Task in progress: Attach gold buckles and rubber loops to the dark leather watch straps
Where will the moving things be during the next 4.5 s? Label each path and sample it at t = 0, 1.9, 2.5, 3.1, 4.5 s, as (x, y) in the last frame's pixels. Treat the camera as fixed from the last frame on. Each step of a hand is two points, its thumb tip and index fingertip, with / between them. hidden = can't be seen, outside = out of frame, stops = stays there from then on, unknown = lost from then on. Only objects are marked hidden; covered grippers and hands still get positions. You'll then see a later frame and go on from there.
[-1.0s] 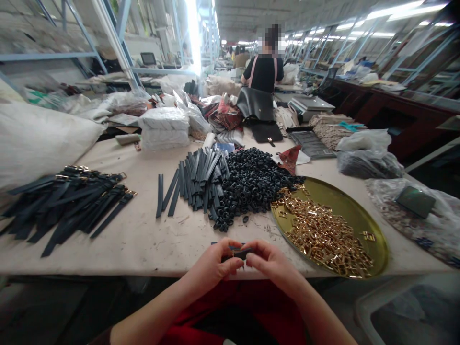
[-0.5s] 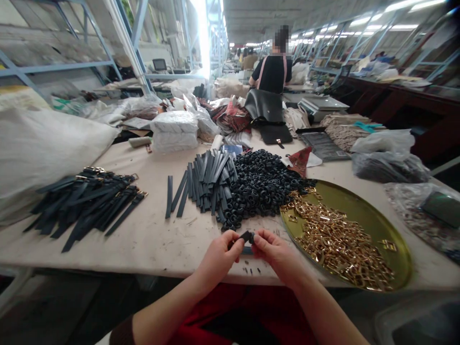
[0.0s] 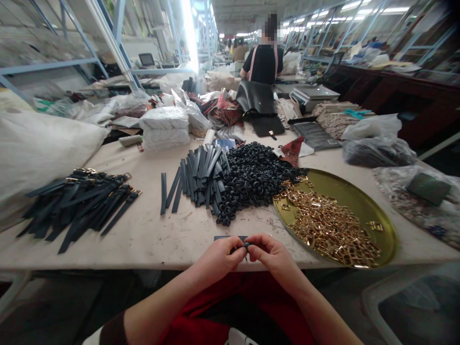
dark leather strap with gold buckle: (244, 248) (249, 263) (256, 260) (258, 245) hidden
dark leather strap with gold buckle: (231, 238) (231, 238) (231, 238) (212, 266) hidden
dark leather watch strap: (163, 193) (163, 193) (163, 193) (163, 193) (183, 194)
left hand: (245, 251)/(246, 258) (254, 272)/(252, 267) (253, 261)/(255, 241) (261, 259)/(256, 246) (181, 202)/(183, 202)
right hand: (249, 247)/(248, 244) (255, 255)/(253, 257) (262, 255)/(255, 244) (262, 235)/(262, 232) (260, 243)/(257, 237)

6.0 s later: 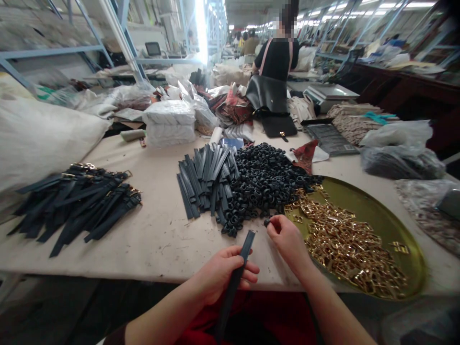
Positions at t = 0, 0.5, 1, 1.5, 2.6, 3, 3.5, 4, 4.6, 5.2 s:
dark leather watch strap: (236, 276) (256, 256) (239, 297) (237, 310) (260, 283) (266, 281) (260, 256) (260, 261) (260, 274) (263, 278)
small black rubber loop: (267, 223) (272, 249) (273, 259) (271, 264) (267, 286) hidden hidden hidden hidden hidden
gold buckle: hidden hidden hidden hidden hidden hidden (298, 214) (282, 249) (268, 271) (260, 281)
left hand: (247, 261)/(252, 255) (261, 261)/(267, 263) (261, 276)/(264, 277) (259, 288)/(269, 285) (260, 291)/(258, 305) (268, 299)/(276, 297) (260, 266)/(256, 271) (260, 268)/(261, 277) (263, 284)/(260, 296) (267, 289)/(261, 295)
right hand: (270, 225)/(269, 225) (274, 254)/(269, 242) (271, 262)/(273, 259) (274, 262)/(270, 254) (273, 287)/(266, 279) (282, 279)/(279, 273) (303, 221)/(300, 217) (286, 247)/(281, 239) (272, 273)/(265, 263) (271, 276)/(264, 281)

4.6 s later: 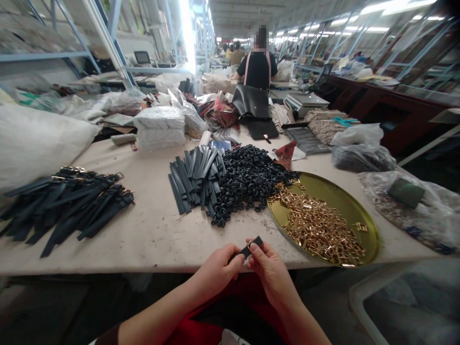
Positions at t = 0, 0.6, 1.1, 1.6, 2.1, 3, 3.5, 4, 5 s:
dark leather watch strap: (244, 252) (247, 255) (248, 255) (241, 240) (236, 235) hidden hidden (259, 260) (246, 266)
gold buckle: (249, 246) (242, 256) (242, 256) (236, 240) hidden hidden hidden hidden hidden
small black rubber loop: hidden hidden hidden hidden (255, 217) hidden hidden hidden (248, 266)
left hand: (244, 257)/(242, 267) (247, 260)/(243, 268) (247, 263)/(238, 272) (242, 246)/(243, 241) (235, 238)/(233, 244) unknown
right hand: (250, 246)/(247, 242) (251, 250)/(246, 257) (247, 255)/(247, 259) (259, 223)/(251, 234) (255, 221)/(255, 222) unknown

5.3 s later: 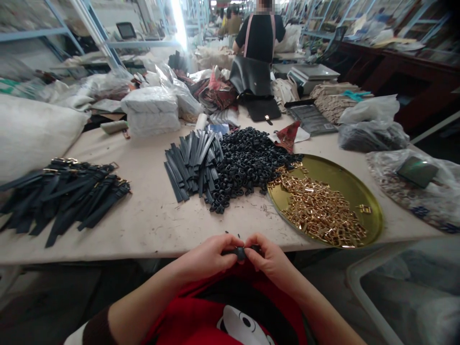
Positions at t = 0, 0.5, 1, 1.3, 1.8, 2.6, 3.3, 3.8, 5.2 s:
dark leather watch strap: (240, 254) (242, 254) (244, 253) (241, 256) (242, 261) (203, 225) (207, 220) stops
dark leather watch strap: hidden hidden hidden hidden hidden (170, 184) (226, 211) (240, 218) (243, 233)
left hand: (238, 259)/(248, 252) (242, 260)/(248, 260) (240, 259)/(248, 259) (237, 261)/(245, 262) (238, 264)/(244, 267) (173, 192)/(167, 186) (216, 231)/(211, 245) (230, 209)/(241, 204) (240, 238)/(246, 238)
right hand: (245, 251)/(245, 250) (246, 249)/(246, 251) (246, 253)/(248, 250) (247, 254)/(243, 251) (248, 260)/(242, 251) (230, 223)/(230, 223) (226, 247)/(219, 238) (260, 218)/(261, 207) (260, 228)/(257, 225)

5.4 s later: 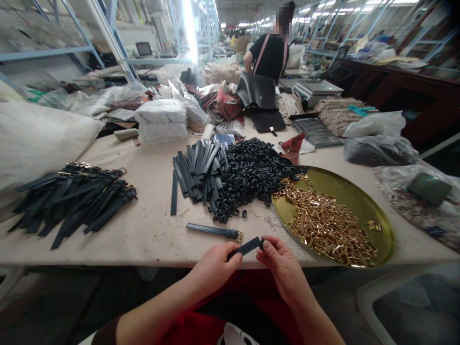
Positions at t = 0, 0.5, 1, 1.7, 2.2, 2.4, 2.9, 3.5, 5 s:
dark leather watch strap: (246, 248) (248, 260) (245, 248) (253, 237) (251, 243) (247, 241) (234, 235) (240, 244) (248, 258)
small black rubber loop: (262, 244) (250, 260) hidden hidden hidden hidden hidden hidden hidden
gold buckle: hidden hidden hidden hidden hidden (282, 198) (249, 236) (251, 248) (243, 262)
left hand: (243, 256)/(245, 260) (249, 264)/(249, 280) (245, 253)/(248, 249) (253, 242)/(248, 247) (251, 248)/(247, 253) (247, 246)/(242, 252) (248, 238)/(246, 238) (244, 244)/(244, 255) (248, 260)/(241, 268)
right hand: (265, 243)/(263, 240) (251, 262)/(250, 260) (277, 236)/(275, 231) (316, 210)/(315, 217) (283, 206)/(282, 205) (283, 201)/(281, 205) (251, 240)/(249, 239) (254, 248)/(253, 242) (252, 257)/(249, 265)

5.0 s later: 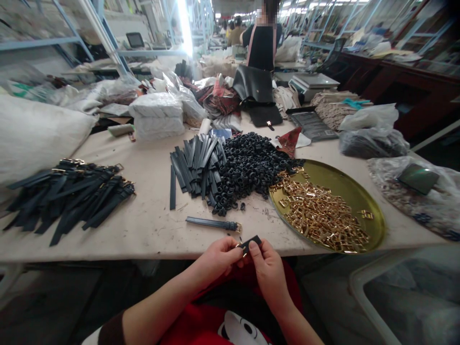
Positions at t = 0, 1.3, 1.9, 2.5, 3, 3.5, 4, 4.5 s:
dark leather watch strap: (247, 246) (248, 255) (246, 249) (243, 252) (243, 249) (248, 254) (225, 227) (226, 224)
left hand: (247, 248)/(241, 256) (243, 259)/(238, 265) (245, 254)/(239, 260) (240, 259)/(235, 266) (240, 255)/(234, 263) (242, 263)/(235, 269) (225, 231)/(225, 235) (226, 226)/(226, 232)
right hand: (251, 245)/(248, 253) (247, 254)/(249, 261) (245, 256)/(242, 251) (241, 260)/(239, 255) (241, 259)/(240, 250) (241, 255)/(246, 259) (242, 204)/(242, 206) (243, 210)/(242, 213)

